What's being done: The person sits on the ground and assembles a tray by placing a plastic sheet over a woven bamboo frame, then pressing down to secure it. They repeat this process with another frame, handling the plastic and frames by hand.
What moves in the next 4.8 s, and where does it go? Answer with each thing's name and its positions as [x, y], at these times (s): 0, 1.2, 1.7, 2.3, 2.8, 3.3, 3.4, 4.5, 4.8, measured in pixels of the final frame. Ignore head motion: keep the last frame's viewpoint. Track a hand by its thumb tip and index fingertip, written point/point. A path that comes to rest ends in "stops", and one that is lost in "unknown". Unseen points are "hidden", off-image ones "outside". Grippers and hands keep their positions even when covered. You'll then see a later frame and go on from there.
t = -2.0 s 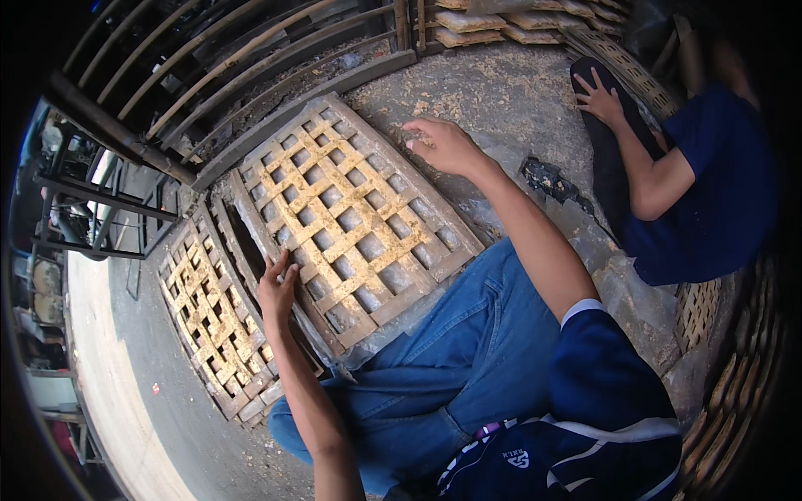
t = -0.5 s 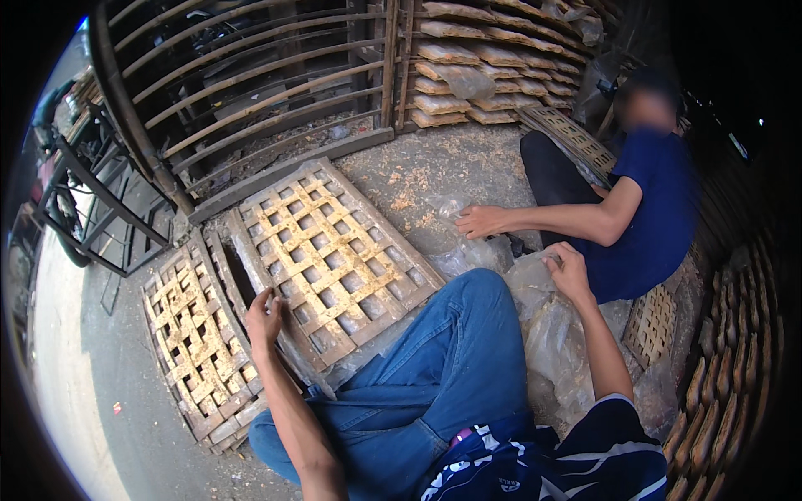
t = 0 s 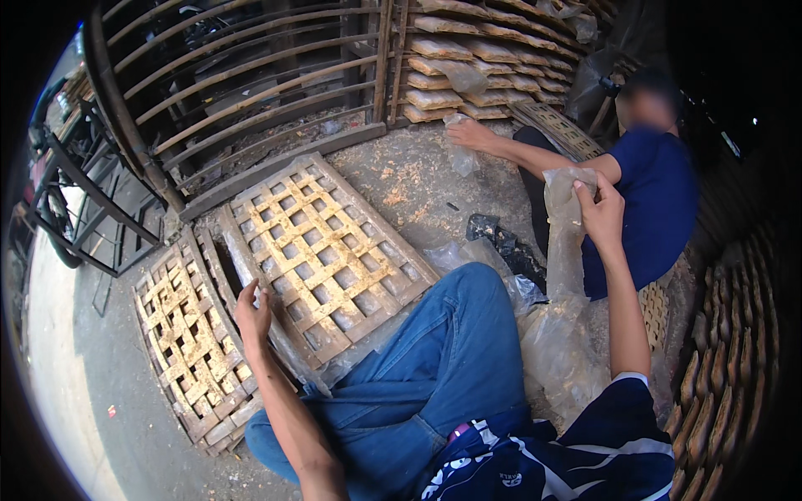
translucent plastic sheet: [565, 250] [543, 162] [549, 141] [458, 56] [386, 198] [381, 274] [383, 273] [310, 245] [308, 246]
left hand: [264, 291]/[255, 279] [260, 287]/[251, 273] [265, 283]/[256, 270] [267, 278]/[257, 264] [266, 269]/[260, 260] [278, 271]/[275, 266] [284, 273]/[277, 262] [250, 276]/[245, 268] [242, 269]/[240, 261]
right hand: [579, 182]/[581, 173] [574, 63]/[574, 68] [582, 31]/[586, 37] outside [317, 255]/[313, 249] [327, 359]/[323, 353] [329, 363]/[325, 358] [363, 282]/[367, 275] [335, 357]/[328, 330]

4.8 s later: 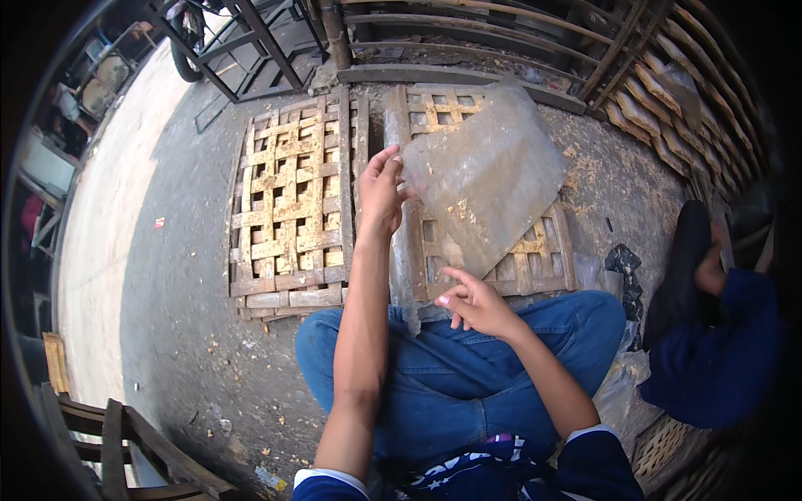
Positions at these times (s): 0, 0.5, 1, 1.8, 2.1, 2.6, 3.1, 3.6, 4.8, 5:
translucent plastic sheet: [486, 179] [485, 152] [516, 167] [515, 184] [494, 182] [492, 179] [481, 189] [480, 186] [485, 200] [484, 197]
left hand: [398, 159]/[399, 149] [393, 152]/[391, 134] [455, 215]/[457, 192] [430, 223]/[449, 214] [393, 209]/[411, 207] [397, 178]/[402, 197] [386, 189]/[387, 203] [375, 186]/[382, 192] [401, 181]/[405, 195] [393, 176]/[399, 187]
right hand: [442, 302]/[447, 269] [526, 233]/[549, 213] [585, 220]/[571, 226] [609, 239]/[581, 223] [579, 227]/[554, 226] [535, 236]/[523, 236] [561, 231]/[550, 232] [552, 226]/[549, 220] [534, 240]/[518, 241] [533, 239]/[516, 241]

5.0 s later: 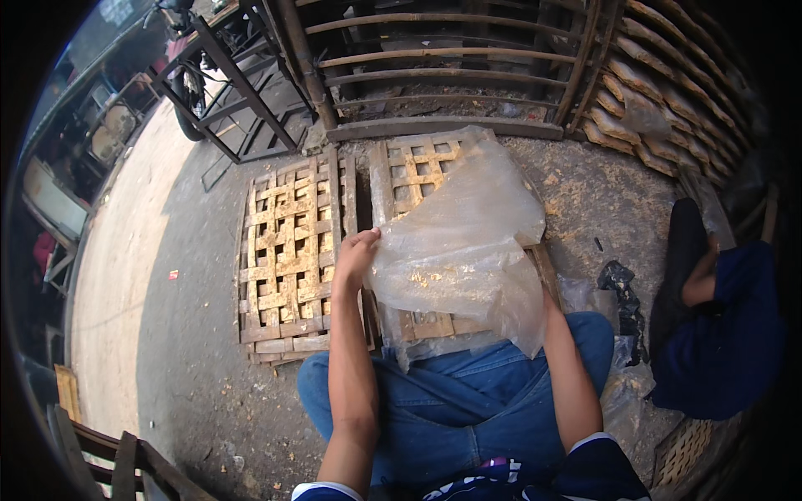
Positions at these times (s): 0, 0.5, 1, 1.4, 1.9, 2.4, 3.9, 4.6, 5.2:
translucent plastic sheet: [464, 238] [461, 243] [462, 245] [461, 246] [440, 254] [440, 249] [459, 242] [460, 244] [455, 247]
left hand: [378, 228]/[385, 237] [348, 229]/[355, 235] [350, 240]/[356, 252] [348, 242]/[351, 257] [335, 242]/[326, 264] [357, 235]/[357, 243] [378, 234]/[380, 235] [377, 233]/[362, 220] [377, 237]/[364, 222]
right hand: [516, 270]/[501, 274] [554, 253]/[540, 252] [546, 249]/[532, 248] [554, 252]/[544, 251] [529, 265]/[523, 264] [529, 260]/[524, 249] [554, 235]/[552, 218] [528, 220]/[540, 198] [522, 219]/[539, 204]

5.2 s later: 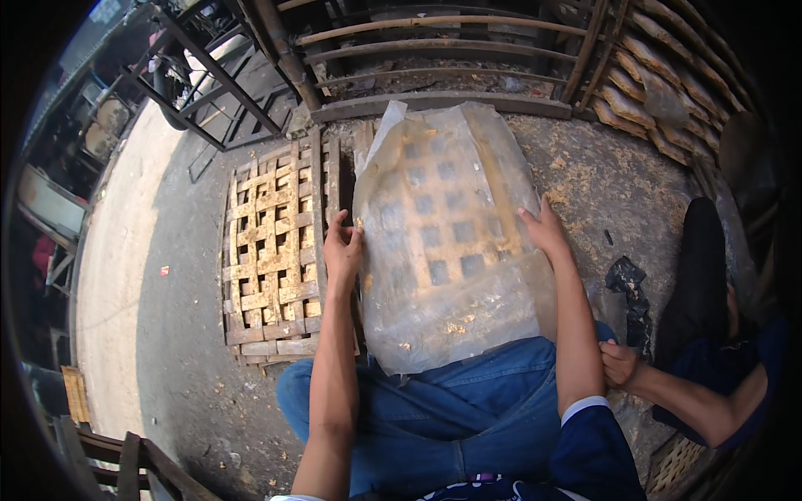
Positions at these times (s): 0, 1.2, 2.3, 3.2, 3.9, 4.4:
translucent plastic sheet: [449, 238] [448, 247] [448, 246] [450, 238] [469, 222] [443, 228]
left hand: [361, 229]/[347, 212] [347, 228]/[334, 211] [349, 222]/[339, 206] [354, 222]/[350, 211] [367, 224]/[357, 214] [379, 227]/[372, 221]
right hand: [525, 206]/[544, 189] [638, 279]/[641, 258] [589, 349]/[598, 320] [525, 173]/[534, 164] [572, 159]/[574, 159] [451, 225]/[452, 199]

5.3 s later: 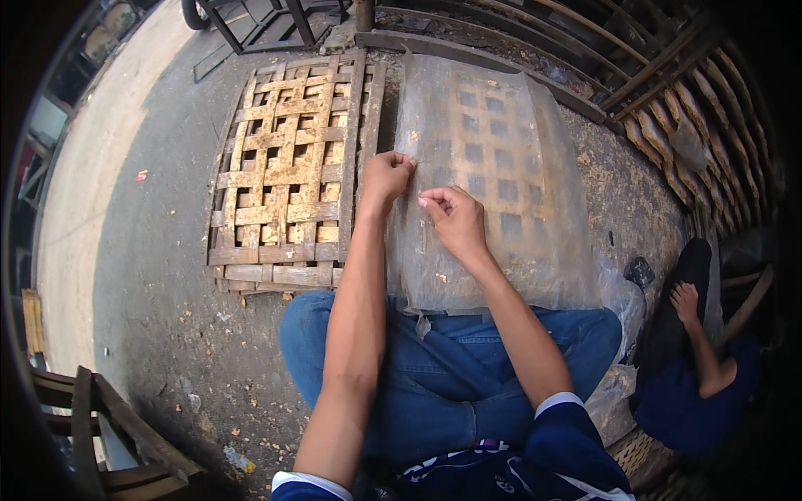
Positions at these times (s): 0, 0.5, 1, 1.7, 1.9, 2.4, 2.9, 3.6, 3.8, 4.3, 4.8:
translucent plastic sheet: [491, 190] [486, 192] [486, 197] [488, 196] [486, 196] [478, 194] [464, 192] [475, 186] [484, 192] [485, 195] [489, 196]
left hand: [415, 162]/[412, 166] [412, 162]/[408, 168] [410, 163]/[407, 170] [408, 162]/[404, 168] [404, 161]/[401, 167] [392, 164]/[391, 169] [381, 163]/[379, 170] [395, 161]/[394, 160] stops
right hand: [426, 203]/[428, 199] [504, 270]/[506, 257] [499, 279]/[502, 270] [483, 278]/[485, 275] [513, 264]/[514, 263] [700, 276]/[701, 276] [677, 301]/[676, 306] [566, 343]/[577, 310] [645, 331]/[660, 316] [629, 322]/[636, 301] [622, 296]/[625, 281]

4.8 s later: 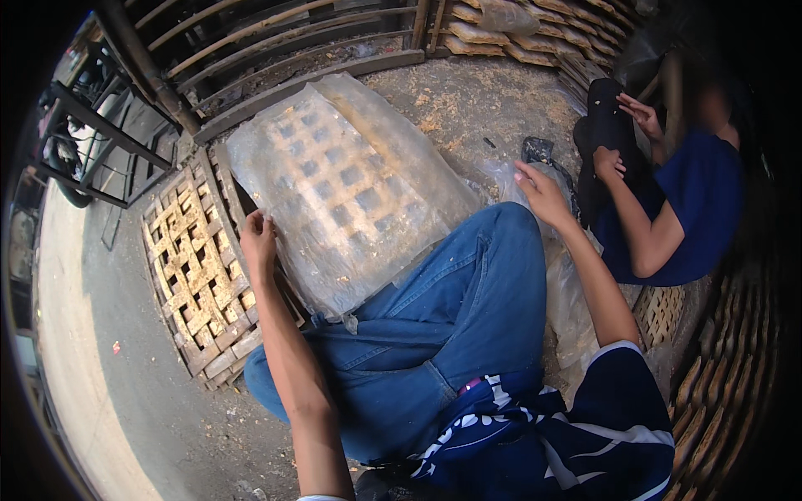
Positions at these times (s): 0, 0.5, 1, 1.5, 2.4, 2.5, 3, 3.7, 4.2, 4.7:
right hand: [512, 181]/[510, 167] [514, 213]/[507, 188] [541, 205]/[537, 175] [524, 213]/[517, 192] [531, 237]/[530, 196] [531, 227]/[532, 187] [534, 221]/[523, 195] [514, 232]/[502, 216] [503, 236]/[489, 211] [487, 231]/[477, 209]

